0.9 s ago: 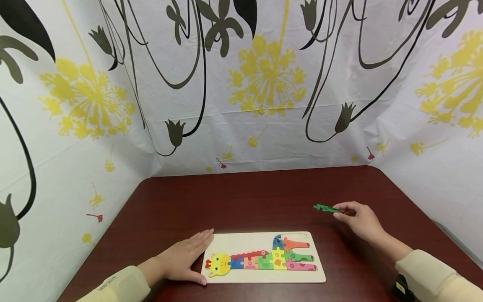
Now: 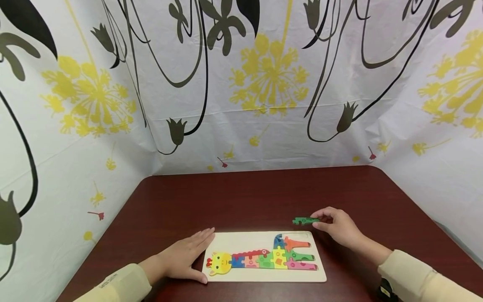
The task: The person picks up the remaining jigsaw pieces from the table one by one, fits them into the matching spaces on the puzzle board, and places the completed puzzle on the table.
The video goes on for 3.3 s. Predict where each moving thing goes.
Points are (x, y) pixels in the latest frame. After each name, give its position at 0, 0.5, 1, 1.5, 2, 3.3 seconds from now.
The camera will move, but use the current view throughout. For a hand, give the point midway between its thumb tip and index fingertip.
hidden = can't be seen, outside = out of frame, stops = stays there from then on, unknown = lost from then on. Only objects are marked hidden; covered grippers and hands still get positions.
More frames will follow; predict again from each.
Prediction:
dark green puzzle piece: (306, 221) (298, 227) (295, 231) (293, 233) (293, 233) hidden
right hand: (316, 221) (308, 228) (305, 232) stops

